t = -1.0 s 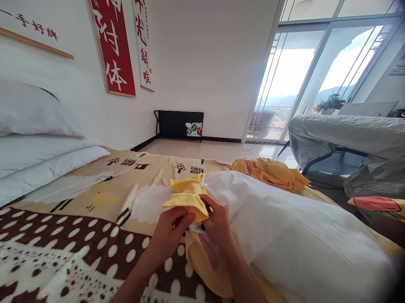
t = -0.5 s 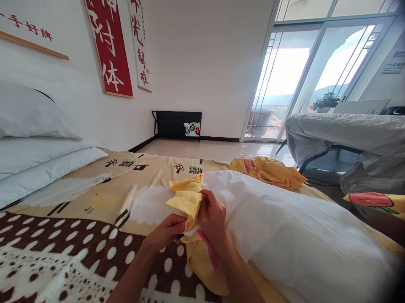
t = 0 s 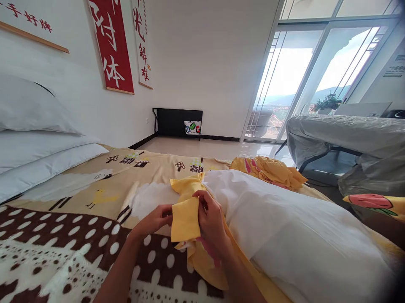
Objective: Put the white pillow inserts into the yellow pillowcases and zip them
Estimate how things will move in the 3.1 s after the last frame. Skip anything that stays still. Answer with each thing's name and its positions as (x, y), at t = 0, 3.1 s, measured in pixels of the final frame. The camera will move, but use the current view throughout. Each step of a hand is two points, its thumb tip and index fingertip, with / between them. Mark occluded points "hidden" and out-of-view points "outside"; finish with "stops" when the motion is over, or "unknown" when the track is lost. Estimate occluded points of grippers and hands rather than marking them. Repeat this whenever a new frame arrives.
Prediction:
right hand: (197, 201)/(192, 200) (186, 209)/(189, 219)

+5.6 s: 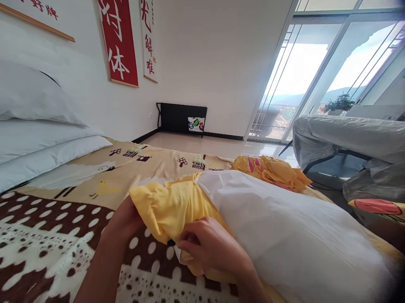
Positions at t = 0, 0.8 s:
yellow pillowcase with pink cartoon print: (176, 209) (184, 210)
right hand: (181, 238)/(186, 248) (187, 206)/(189, 214)

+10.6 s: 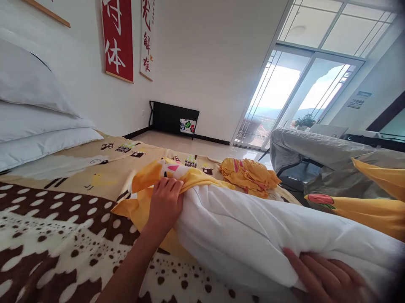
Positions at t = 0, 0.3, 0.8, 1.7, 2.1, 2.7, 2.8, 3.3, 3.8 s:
yellow pillowcase with pink cartoon print: (161, 181) (157, 191) (161, 187) (170, 185) (173, 186) (176, 189) (174, 187) (169, 197) (164, 201)
white pillow insert: hidden (261, 212) (262, 201) (279, 222) (271, 230) (279, 226) (279, 225) (289, 224) (293, 221)
left hand: (180, 190)/(183, 186) (184, 195)/(187, 196) (183, 191)/(186, 192) (180, 205)/(188, 203) (182, 201)/(187, 203) (198, 207)/(205, 207) (196, 203)/(203, 202) (205, 219)/(209, 227) (219, 229)/(219, 225)

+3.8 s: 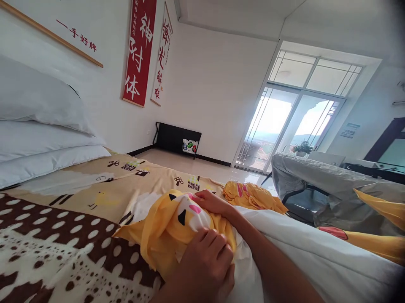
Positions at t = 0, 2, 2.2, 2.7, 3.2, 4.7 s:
yellow pillowcase with pink cartoon print: (174, 226) (171, 235) (174, 238) (186, 243) (168, 223) (176, 236)
white pillow insert: (307, 257) (313, 273) stops
right hand: (191, 199)/(201, 205) (194, 232)/(185, 219) (197, 225)/(187, 221) (216, 192)/(207, 194) (184, 224)/(180, 221) (188, 220)/(188, 232)

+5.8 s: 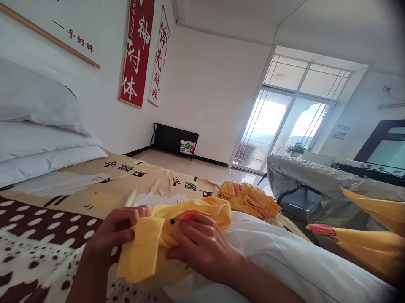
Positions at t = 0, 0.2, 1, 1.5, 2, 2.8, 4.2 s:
yellow pillowcase with pink cartoon print: (159, 237) (159, 236) (165, 229) (162, 232) (185, 206) (183, 209) (171, 207)
white pillow insert: (282, 257) (282, 257) (277, 251) (278, 253) (255, 259) (262, 273) (237, 264)
left hand: (137, 227)/(127, 239) (122, 209)/(122, 220) (145, 193)/(143, 202) (143, 198)/(142, 204) (175, 213)/(174, 199) (172, 209)/(168, 212) (156, 196)/(161, 193)
right hand: (167, 252)/(180, 247) (174, 239)/(188, 244) (171, 198)/(173, 206) (165, 221)/(168, 220) (197, 181)/(194, 180) (203, 158)/(195, 158) (184, 153)/(182, 154)

